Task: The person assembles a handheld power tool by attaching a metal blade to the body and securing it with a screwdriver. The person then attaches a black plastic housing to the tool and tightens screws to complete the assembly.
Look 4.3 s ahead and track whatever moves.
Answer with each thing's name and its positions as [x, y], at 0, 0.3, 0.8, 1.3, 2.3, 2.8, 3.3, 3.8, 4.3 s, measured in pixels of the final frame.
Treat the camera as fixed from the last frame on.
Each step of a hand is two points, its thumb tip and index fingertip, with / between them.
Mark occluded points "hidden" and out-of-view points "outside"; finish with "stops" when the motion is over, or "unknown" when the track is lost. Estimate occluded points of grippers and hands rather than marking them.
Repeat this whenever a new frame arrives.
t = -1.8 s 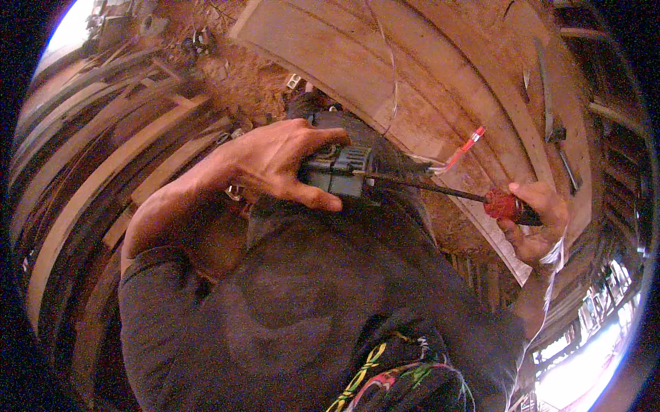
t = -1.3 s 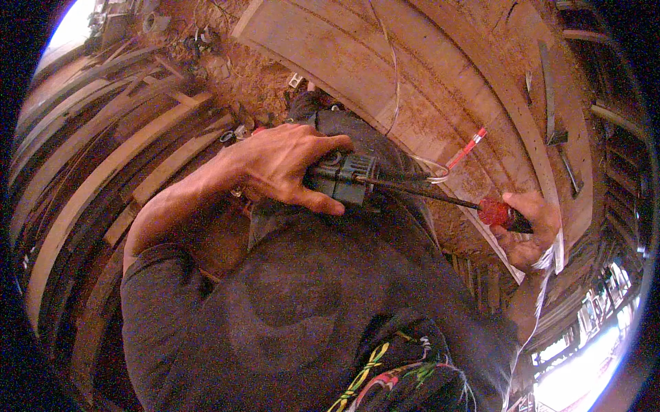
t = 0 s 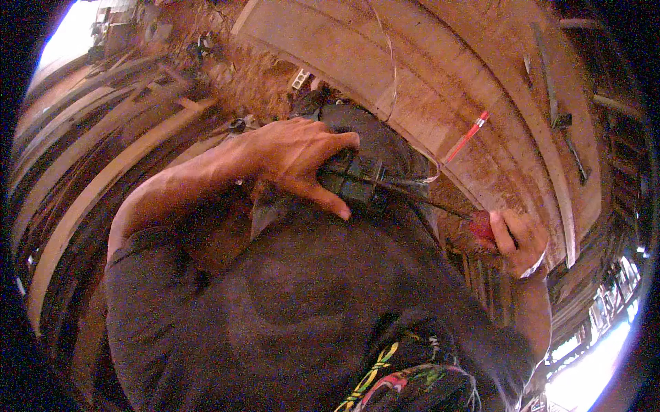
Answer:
dark green corded power tool: [336, 175] [338, 175] [340, 168] [338, 171] [344, 165] [346, 164] [346, 163] [308, 133] [306, 168]
long screwdriver with red and black handle: [472, 220] [468, 225] [470, 217] [472, 213] [470, 211] [472, 208] [471, 201] [503, 165] [478, 197]
left hand: [337, 217]/[348, 148] [342, 211]/[345, 150] [340, 204]/[351, 144] [343, 206]/[346, 145] [340, 209]/[356, 145] [345, 206]/[352, 142] [347, 205]/[350, 141] [332, 141]/[328, 102] [339, 157]/[328, 131]
right hand: [474, 244]/[491, 215] [475, 242]/[477, 208] [477, 241]/[480, 201] [481, 240]/[484, 194] [474, 229]/[481, 199] [475, 222]/[479, 196] [475, 219]/[478, 189] [504, 188]/[512, 161] [488, 215]/[494, 183]

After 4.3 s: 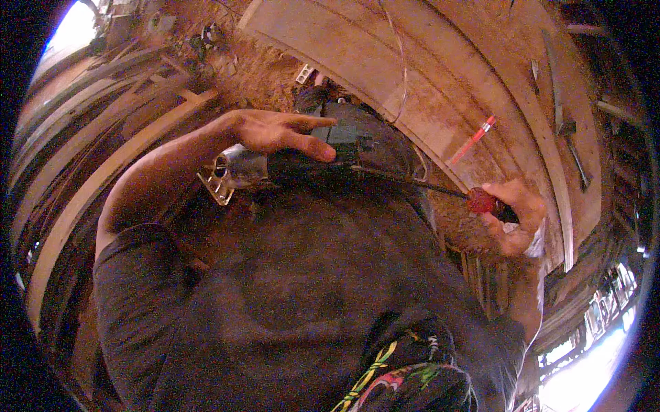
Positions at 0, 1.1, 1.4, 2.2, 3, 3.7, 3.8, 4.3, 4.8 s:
dark green corded power tool: [299, 163] [291, 173] [300, 163] [295, 176] [296, 172] [299, 174] [298, 175] [299, 176] [305, 178]
long screwdriver with red and black handle: [471, 198] [458, 202] [443, 215] [446, 207] [442, 209] [440, 212] [442, 208] [440, 215] [440, 220]
left hand: [330, 153]/[323, 125] [319, 177]/[323, 130] [314, 191]/[319, 143] [321, 171]/[322, 135] [337, 137]/[315, 156] [337, 139]/[315, 155] [333, 138]/[313, 153] [338, 139]/[314, 152] [335, 147]/[322, 151]
right hand: [480, 216]/[488, 184] [472, 216]/[474, 196] [457, 241]/[454, 202] [460, 231]/[471, 192] [456, 239]/[460, 195] [457, 235]/[453, 198] [455, 229]/[465, 189] [454, 230]/[457, 191] [451, 241]/[451, 199]

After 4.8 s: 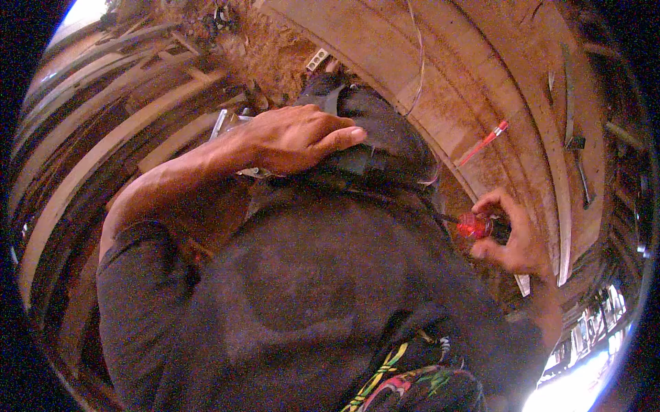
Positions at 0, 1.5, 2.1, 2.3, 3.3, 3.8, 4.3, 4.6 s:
long screwdriver with red and black handle: [460, 222] [481, 196] [481, 190] [485, 187] [474, 197] [475, 197] [481, 187] [482, 184]
left hand: [364, 135]/[344, 139] [342, 176]/[344, 126] [346, 198]/[339, 131] [348, 210]/[343, 132] [344, 214]/[332, 146] [348, 209]/[337, 144] stops
right hand: [470, 244]/[472, 202] [482, 219]/[489, 184] [500, 208]/[500, 181] [508, 203]/[508, 187] [487, 217]/[482, 200] [485, 212]/[485, 185] [484, 209]/[488, 178] [485, 205]/[495, 168]

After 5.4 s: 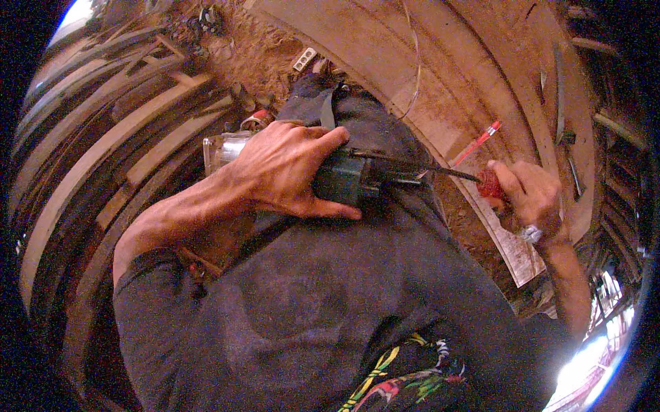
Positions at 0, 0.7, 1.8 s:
dark green corded power tool: [325, 176] [320, 171] [310, 177]
left hand: [349, 215]/[328, 149] [314, 208]/[329, 127] [299, 165]/[311, 138]

